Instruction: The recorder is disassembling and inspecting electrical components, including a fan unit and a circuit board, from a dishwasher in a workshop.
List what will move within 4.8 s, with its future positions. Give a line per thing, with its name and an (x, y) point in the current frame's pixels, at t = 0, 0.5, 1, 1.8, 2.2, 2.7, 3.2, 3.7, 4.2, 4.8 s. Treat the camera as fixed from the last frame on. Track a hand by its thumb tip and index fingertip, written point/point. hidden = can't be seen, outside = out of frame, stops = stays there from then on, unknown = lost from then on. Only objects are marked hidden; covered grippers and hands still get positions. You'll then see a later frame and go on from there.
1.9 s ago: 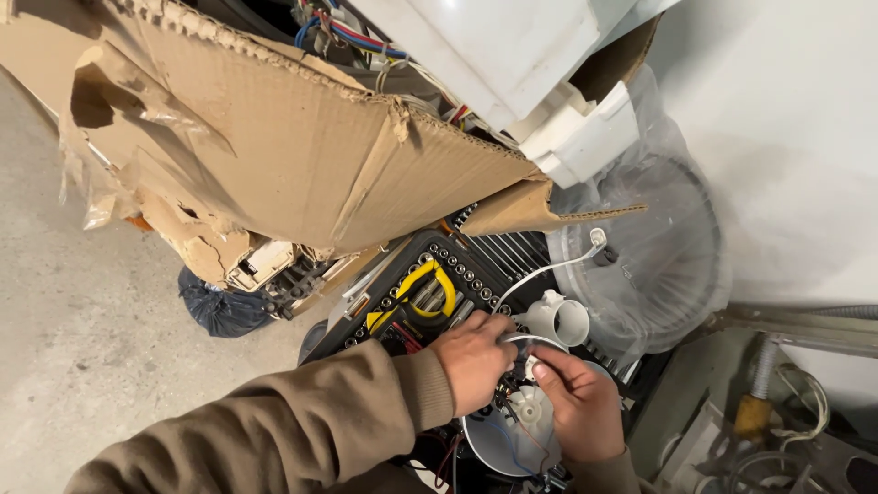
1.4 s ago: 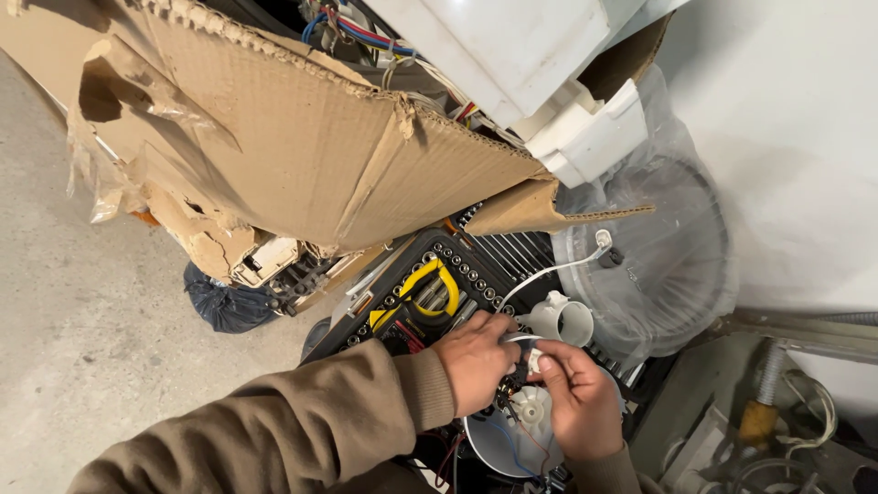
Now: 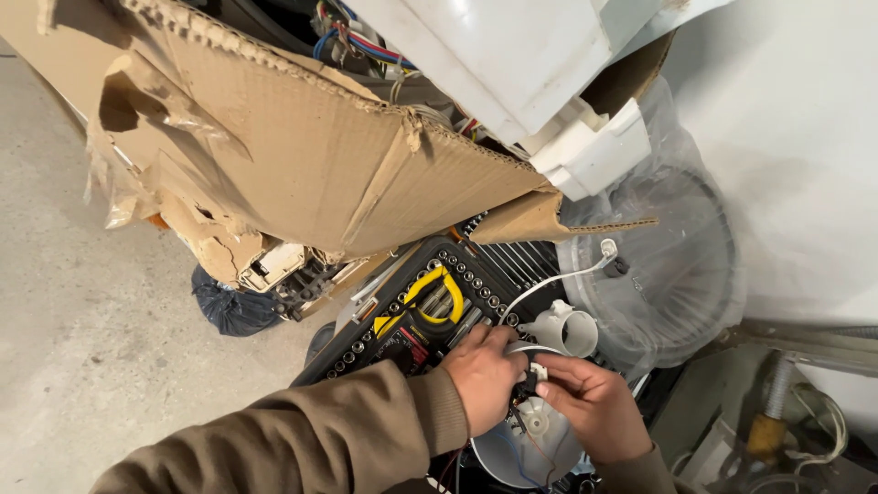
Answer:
small motor with white fan and bracket: (527, 397) (528, 401) (530, 407) (532, 403) (532, 402) (534, 410) (533, 416) (528, 408) (524, 414) (507, 426)
left hand: (500, 386)/(514, 373) (506, 385)/(521, 373) (510, 387)/(524, 381) (511, 384)/(526, 381) (511, 384)/(528, 381) (522, 392)/(528, 378) (514, 408)/(532, 376) (520, 415)/(528, 382) (508, 415)/(521, 389) (506, 418)/(517, 398)
right hand: (543, 390)/(538, 360) (541, 397)/(538, 371) (542, 404)/(540, 375) (548, 402)/(542, 363) (548, 400)/(547, 368) (547, 407)/(547, 375) (531, 412)/(535, 380) (521, 420)/(528, 377) (515, 423)/(528, 379) (514, 429)/(535, 397)

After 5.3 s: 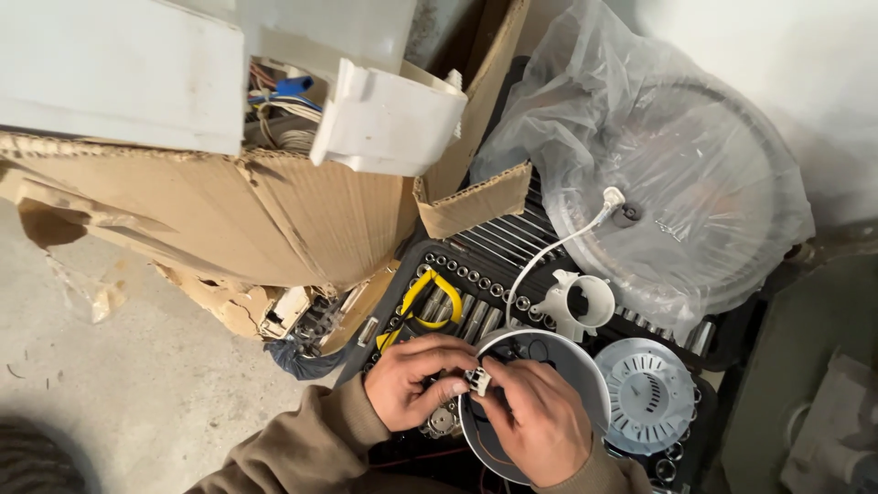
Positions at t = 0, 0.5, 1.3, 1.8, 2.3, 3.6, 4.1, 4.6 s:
small motor with white fan and bracket: (462, 395) (457, 391) (469, 379) (503, 377) (508, 384) (510, 383) stops
left hand: (465, 385)/(471, 367) (461, 383)/(467, 364) (462, 383)/(466, 361) (485, 366)/(482, 343) (491, 368)/(483, 338) (497, 377)/(499, 353) (496, 371)/(502, 346) (495, 378)/(501, 347)
right hand: (480, 397)/(486, 361) (476, 391)/(484, 357) (480, 382)/(486, 351) (513, 378)/(506, 349) (516, 369)/(500, 353) (514, 364)/(508, 355) (515, 359)/(504, 351) (523, 357)/(507, 349)

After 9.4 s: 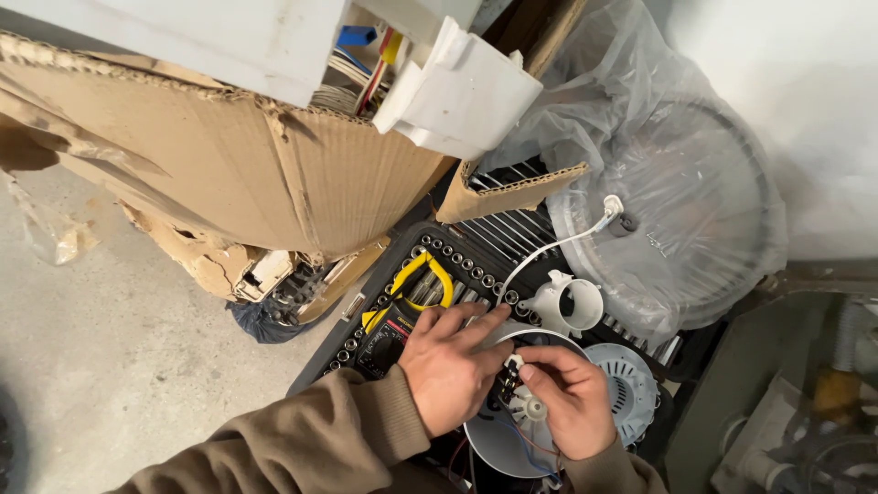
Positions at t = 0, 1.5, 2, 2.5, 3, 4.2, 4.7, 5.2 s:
left hand: (490, 373)/(507, 349) (499, 368)/(508, 352) (494, 367)/(510, 346) (492, 372)/(507, 348) (491, 377)/(505, 348) (481, 464)/(474, 381) (490, 458)/(504, 424) (482, 448)/(471, 416)

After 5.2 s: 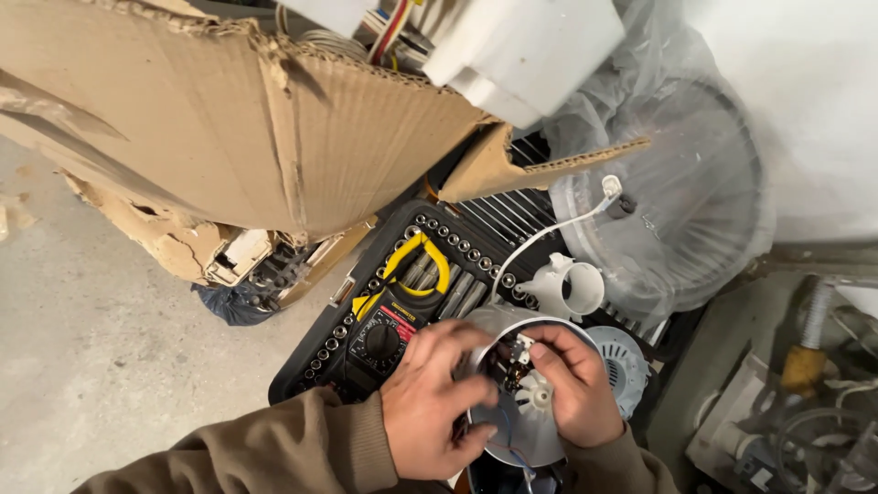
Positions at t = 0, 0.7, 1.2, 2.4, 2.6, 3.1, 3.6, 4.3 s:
left hand: (493, 442)/(481, 408) (499, 353)/(511, 329) (499, 356)/(513, 335) (505, 366)/(523, 339) stops

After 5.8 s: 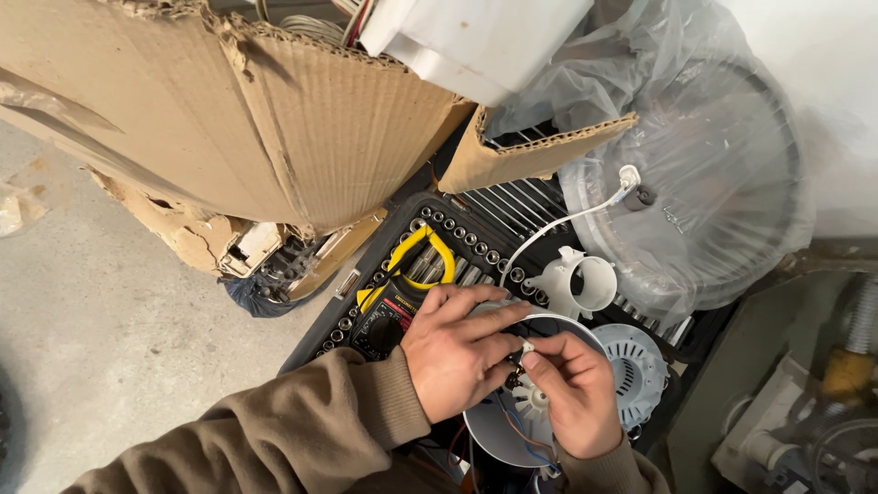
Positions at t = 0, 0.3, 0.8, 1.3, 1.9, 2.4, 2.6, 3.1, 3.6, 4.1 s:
round grey plastic housing with power cord: (531, 390) (531, 390) (531, 390) (531, 390) (531, 390) (531, 390) (531, 390) (531, 390) (520, 408) (518, 409)
left hand: (504, 368)/(515, 345) (504, 369)/(517, 344) (502, 366)/(517, 344) (502, 364)/(518, 342) (506, 364)/(521, 340) (510, 370)/(523, 344) (510, 372)/(523, 344) (508, 369)/(521, 344) (494, 374)/(508, 353) (492, 369)/(499, 355)

